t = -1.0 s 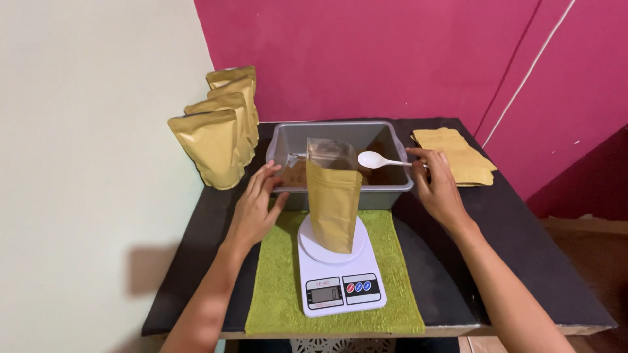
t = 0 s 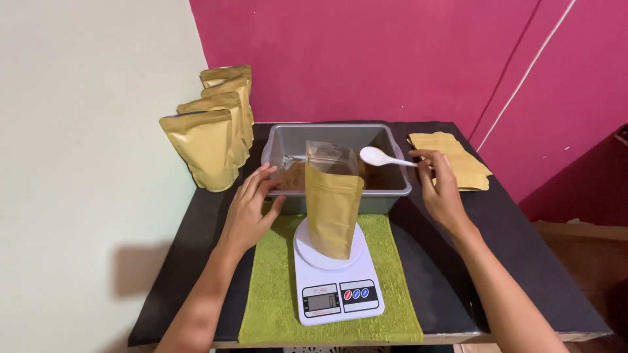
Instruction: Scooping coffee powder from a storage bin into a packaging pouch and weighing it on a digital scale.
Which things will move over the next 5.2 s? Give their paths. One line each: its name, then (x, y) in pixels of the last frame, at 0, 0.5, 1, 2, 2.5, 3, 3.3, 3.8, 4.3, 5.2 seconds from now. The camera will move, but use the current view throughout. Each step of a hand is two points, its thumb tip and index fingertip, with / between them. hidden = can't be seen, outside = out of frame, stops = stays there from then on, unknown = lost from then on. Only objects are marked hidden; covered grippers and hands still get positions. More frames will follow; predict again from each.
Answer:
white plastic spoon: (386, 159) (381, 162) (380, 169) stops
left hand: (287, 198)/(281, 186) (286, 197)/(281, 186) (285, 199)/(280, 177) (281, 200)/(267, 162) (277, 199)/(256, 163) (286, 200)/(274, 171) (276, 198)/(264, 164) (281, 200)/(279, 181) (281, 200)/(279, 182) (286, 199)/(279, 172)
right hand: (420, 168)/(408, 158) (417, 167)/(407, 158) (408, 173)/(397, 168) (410, 173)/(398, 169) (414, 171)/(400, 168) (417, 168)/(409, 165) (412, 171)/(397, 167) (411, 174)/(396, 170) (411, 173)/(395, 170) (416, 168)/(402, 163)

